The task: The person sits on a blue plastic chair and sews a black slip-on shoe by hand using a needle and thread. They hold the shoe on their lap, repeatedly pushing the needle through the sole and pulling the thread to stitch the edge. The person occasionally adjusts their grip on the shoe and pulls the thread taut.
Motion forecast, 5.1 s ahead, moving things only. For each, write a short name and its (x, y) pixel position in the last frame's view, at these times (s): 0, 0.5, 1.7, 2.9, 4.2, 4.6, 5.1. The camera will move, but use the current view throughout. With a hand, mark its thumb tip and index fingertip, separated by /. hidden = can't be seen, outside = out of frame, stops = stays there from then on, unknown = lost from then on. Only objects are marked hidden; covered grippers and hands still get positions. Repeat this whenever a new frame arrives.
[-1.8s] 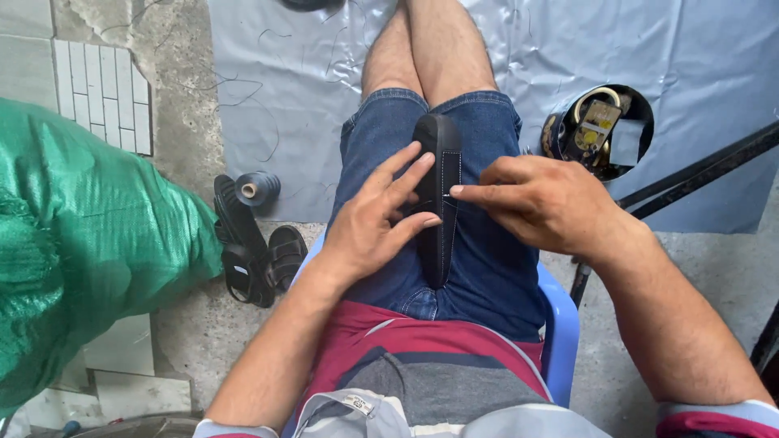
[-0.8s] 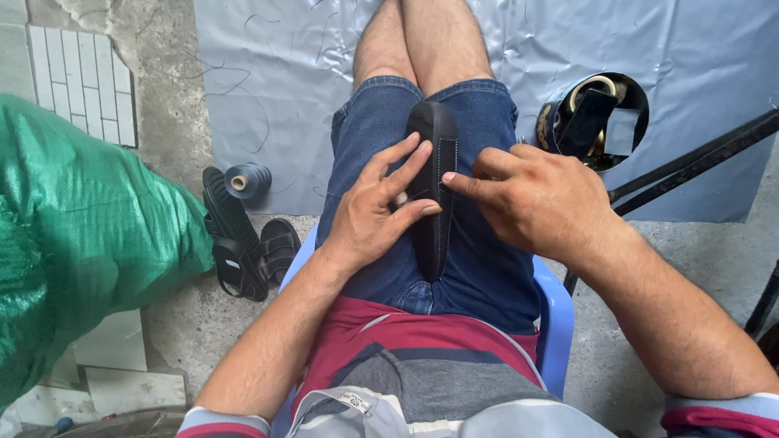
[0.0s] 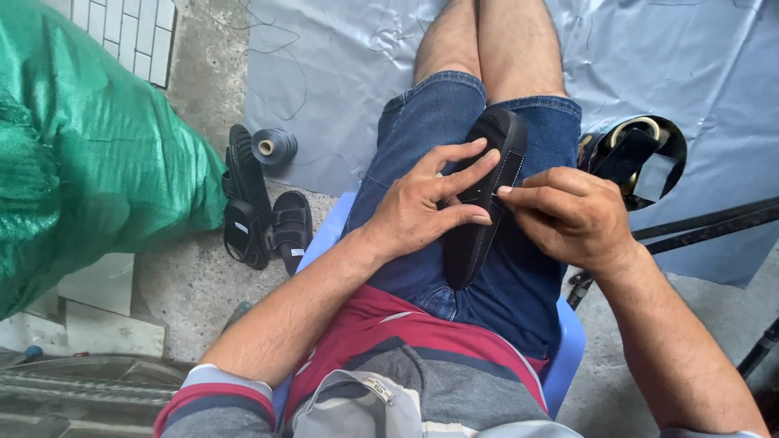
black slip-on sandal with stitched edge: (483, 197) (489, 199) (493, 205) (502, 207) (497, 201) stops
stitching awl needle: (494, 195) (503, 195) (563, 220) (546, 196) (510, 188) stops
length of grey sewing thread: hidden (464, 200) (529, 208) hidden (519, 204) stops
left hand: (488, 217)/(493, 154) (447, 207)/(452, 198) (511, 207)/(517, 197) (467, 256)/(491, 267) (487, 216)/(505, 150) (483, 210)/(502, 148) (482, 207)/(500, 148)
right hand: (512, 204)/(507, 197) (523, 208)/(509, 191) (550, 254)/(552, 168) (513, 187)/(512, 177) (547, 202)/(516, 180) stops

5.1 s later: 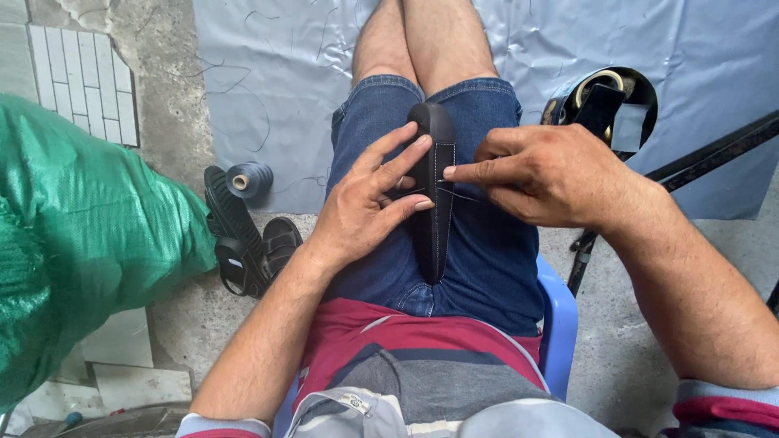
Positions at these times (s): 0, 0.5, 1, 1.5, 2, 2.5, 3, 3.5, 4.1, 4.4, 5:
stitching awl needle: (442, 181) (442, 182) (442, 179) (442, 179) (448, 176) (449, 180) (462, 178) (515, 186) (504, 179) (499, 175) (489, 167)
length of grey sewing thread: (456, 193) (456, 193) (456, 193) (437, 191) (419, 189) (423, 185) (473, 200) (476, 180) (471, 200) (467, 188) (417, 192)
left hand: (425, 204)/(425, 145) (425, 204)/(424, 144) (428, 201)/(425, 144) (434, 203)/(429, 143) (418, 199)/(409, 159) (412, 195)/(417, 176) (416, 192)/(458, 154) (450, 189)/(456, 183) (428, 227)/(432, 223) (406, 219)/(427, 181) (408, 232)/(418, 174)
right hand: (486, 183)/(446, 173) (486, 182)/(445, 174) (475, 183)/(446, 171) (470, 182)/(446, 177) (467, 185)/(451, 174) (470, 195)/(452, 177) (514, 209)/(470, 172) (494, 211)/(487, 135) (520, 183)/(522, 182) (488, 203)/(493, 147) (462, 162)/(456, 156)

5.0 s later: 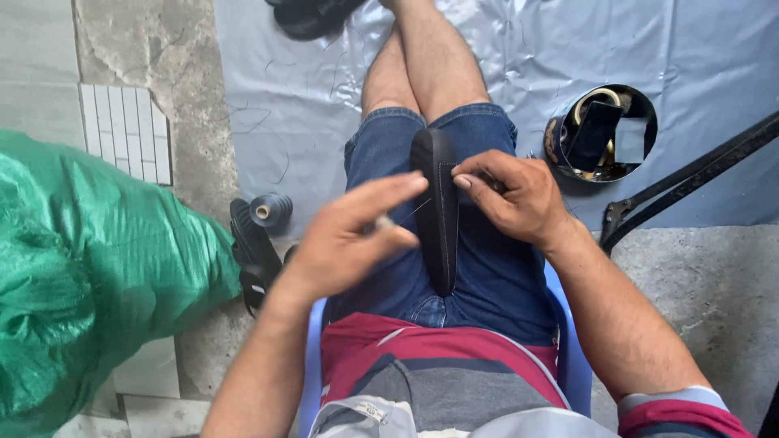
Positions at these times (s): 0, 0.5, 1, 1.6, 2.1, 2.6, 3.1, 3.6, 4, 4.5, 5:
black slip-on sandal with stitched edge: (436, 212) (438, 212) (435, 210) (437, 208) (435, 205) (429, 203) (434, 218) (432, 262) (426, 237) (424, 235) (429, 246)
stitching awl needle: (487, 181) (496, 191) (449, 191) (447, 189) (447, 183) (446, 184) (451, 197) (438, 246) (431, 216) (489, 193) (448, 231)
length of grey sewing thread: (421, 206) (422, 203) (423, 201) hidden hidden hidden (427, 208) (418, 269) (412, 223) (467, 222) (444, 232)
left hand: (414, 241)/(420, 189) (413, 213)/(430, 186) (412, 205)/(409, 155) (431, 213)/(423, 152) (437, 204)/(429, 148) (437, 206)/(428, 153) (415, 216)/(417, 198) (414, 286)/(421, 270) (412, 235)/(398, 211) (429, 233)/(439, 188) (428, 230)/(430, 224)
right hand: (461, 178)/(457, 173) (468, 186)/(459, 178) (491, 197)/(453, 184) (486, 193)/(449, 180) (478, 193)/(452, 177) (464, 184)/(450, 180) (469, 208)/(452, 196) (464, 257)/(447, 246) (449, 233)/(438, 220) (541, 226)/(494, 183) (455, 232)/(452, 224)

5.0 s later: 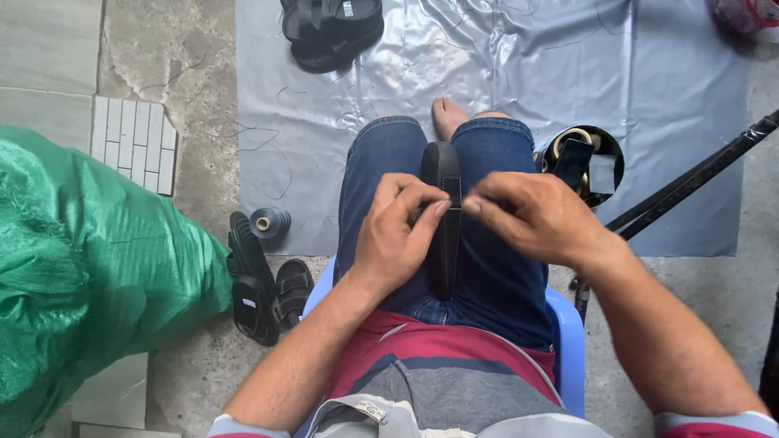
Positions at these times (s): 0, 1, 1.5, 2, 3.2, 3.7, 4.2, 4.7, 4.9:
stitching awl needle: (459, 208) (469, 198) (474, 193) (476, 214) (456, 197) (461, 198) (450, 193) stops
length of grey sewing thread: (455, 208) (451, 204) (454, 206) (456, 208) (461, 202) (452, 199) (443, 197) (433, 194) (433, 196)
left hand: (442, 205)/(443, 200) (407, 221)/(417, 218) (441, 243)/(432, 189) (339, 188)/(360, 190) (448, 214)/(444, 162) (452, 215)/(449, 165) (446, 212)/(441, 159) (417, 212)/(422, 208) (422, 197)/(416, 176)
right hand: (465, 207)/(462, 202) (463, 191)/(452, 185) (452, 187)/(451, 183) (483, 240)/(475, 209) (491, 209)/(460, 192) (486, 199)/(466, 193) (465, 193)/(458, 187) (477, 196)/(457, 184) (472, 198)/(456, 182)

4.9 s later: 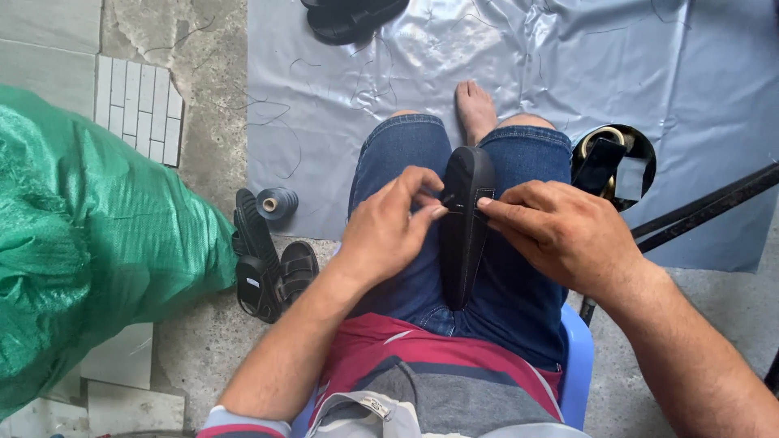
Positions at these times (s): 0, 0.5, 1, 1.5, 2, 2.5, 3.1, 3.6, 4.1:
stitching awl needle: (476, 208) (537, 189) (492, 224) (516, 180) (542, 132) (548, 125) (511, 174) (483, 212) (481, 208)
length of grey sewing thread: (452, 209) (494, 207) (485, 223) (477, 220) (483, 220) (495, 218) (509, 216) hidden hidden
left hand: (440, 211)/(436, 188) (456, 227)/(480, 186) (476, 221)/(481, 215) (462, 242)/(468, 239) (432, 269)/(452, 275) (436, 228)/(457, 200) (398, 202)/(397, 160) (462, 232)/(468, 178) (461, 230)/(467, 177)
right hand: (495, 220)/(480, 202) (582, 228)/(549, 181) (495, 235)/(487, 224) (489, 249)/(484, 239) (511, 149)/(503, 157) (509, 154)/(505, 163) (581, 209)/(555, 165) (530, 223)/(489, 206) (527, 223)/(486, 201)

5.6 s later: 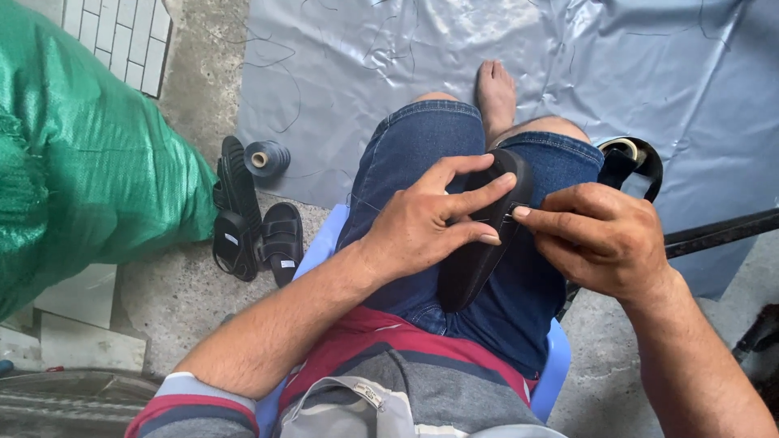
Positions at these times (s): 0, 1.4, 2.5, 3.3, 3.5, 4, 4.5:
black slip-on sandal with stitched edge: (484, 230) (491, 244) (497, 253) (490, 253) (487, 248) (483, 239) (489, 247)
stitching awl needle: (510, 215) (509, 219) hidden (598, 188) (606, 158) (612, 156) hidden
length of grey sewing thread: hidden (481, 219) (517, 230) (515, 239) (488, 242) (510, 236) (526, 232)
left hand: (494, 237)/(509, 185) (465, 219)/(463, 189) (504, 232)/(502, 231) (462, 248)/(468, 241) (408, 295)/(404, 330) (468, 230)/(485, 199) (364, 171)/(368, 136)
right hand: (540, 216)/(519, 215) (520, 237)/(516, 217) (520, 243)/(516, 233) (556, 209)/(541, 214) (564, 181)/(549, 185) (558, 180)/(549, 191) (636, 243)/(609, 197)

